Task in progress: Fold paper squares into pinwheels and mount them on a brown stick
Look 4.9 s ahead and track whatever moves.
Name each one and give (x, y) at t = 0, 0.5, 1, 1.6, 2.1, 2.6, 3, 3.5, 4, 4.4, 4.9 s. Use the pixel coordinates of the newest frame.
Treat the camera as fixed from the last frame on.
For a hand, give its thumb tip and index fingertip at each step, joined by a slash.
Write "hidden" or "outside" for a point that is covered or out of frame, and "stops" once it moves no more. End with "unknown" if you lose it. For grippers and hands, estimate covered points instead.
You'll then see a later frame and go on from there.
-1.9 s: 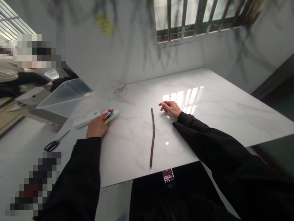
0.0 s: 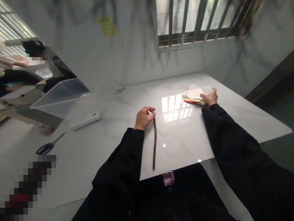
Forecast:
white paper square: hidden hidden (196, 92) (197, 92) (203, 83) (147, 98) (144, 103) (156, 105) (155, 108) (156, 109) (157, 109)
left hand: (154, 113)/(156, 111) (156, 116)/(158, 113) (156, 116)/(159, 113) (155, 114)/(157, 112) (154, 112)/(157, 110) (150, 103)/(150, 105) (150, 106)/(149, 105) (151, 105)/(152, 108) (151, 107)/(149, 114) (154, 108)/(152, 114) (155, 108)/(153, 114)
right hand: (201, 96)/(211, 88) (202, 91)/(206, 86) (187, 100)/(189, 96) (189, 99)/(189, 99) (203, 87)/(202, 87) (153, 112)/(152, 112) (158, 105)/(161, 98) (162, 104)/(166, 105) (161, 104)/(161, 108) (159, 109)/(158, 110) (159, 109)/(158, 110)

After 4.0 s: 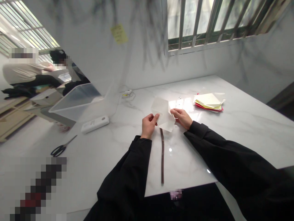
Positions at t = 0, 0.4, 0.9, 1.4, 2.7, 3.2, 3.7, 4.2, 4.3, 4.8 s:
white paper square: (163, 114) (164, 116) (166, 116) (167, 116) (173, 109) stops
left hand: (160, 114)/(157, 121) (163, 115)/(160, 120) (164, 115)/(161, 120) (166, 116)/(161, 121) (171, 125)/(171, 117) (174, 124)/(173, 121) (174, 127)/(175, 122) (174, 126)/(176, 121) (173, 126)/(176, 121) (175, 127)/(174, 126)
right hand: (170, 111)/(170, 114) (168, 116)/(166, 117) (168, 116)/(166, 116) (168, 117)/(167, 118) (171, 109)/(171, 109) (168, 112)/(168, 112) stops

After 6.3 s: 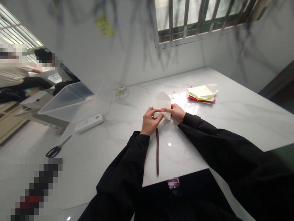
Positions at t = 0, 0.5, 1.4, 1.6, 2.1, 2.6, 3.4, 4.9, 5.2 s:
white paper square: (162, 104) (160, 105) (156, 105) (156, 105) (153, 106) (152, 105) (151, 104) (159, 107) (159, 107)
left hand: (164, 115)/(163, 112) (162, 112)/(152, 102) (157, 110)/(155, 109) (157, 110)/(156, 109) (156, 110)/(153, 109) (155, 109)/(152, 107) (154, 108)/(151, 107) (157, 109)/(157, 110) (158, 109)/(157, 110)
right hand: (161, 109)/(160, 109) (159, 112)/(160, 113) (159, 110)/(164, 113) (160, 110)/(164, 113) (159, 111)/(164, 114) (158, 115)/(163, 117) stops

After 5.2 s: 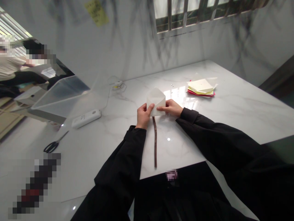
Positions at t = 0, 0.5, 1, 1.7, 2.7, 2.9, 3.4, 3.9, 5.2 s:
white paper square: (156, 102) (157, 100) (158, 101) (159, 100) (164, 95) (164, 95) (163, 95) (158, 101) (155, 106)
right hand: (156, 109)/(159, 111) (156, 108)/(160, 109) (156, 108)/(157, 107) (157, 106)/(156, 104) (162, 99)/(162, 99) (161, 99)/(162, 100) (160, 99)/(161, 100) (157, 101)/(158, 103) (157, 105)/(158, 106)

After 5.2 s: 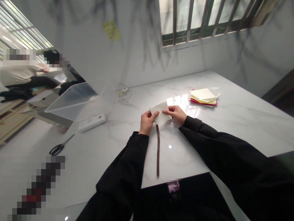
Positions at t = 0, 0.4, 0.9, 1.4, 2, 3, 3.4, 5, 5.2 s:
right hand: (162, 112)/(162, 113) (162, 111)/(161, 112) (171, 102)/(171, 101) (176, 100)/(176, 99) (174, 101)/(175, 103) (164, 109)/(165, 108) (162, 111)/(164, 110) (159, 112)/(163, 112) (160, 112)/(163, 112)

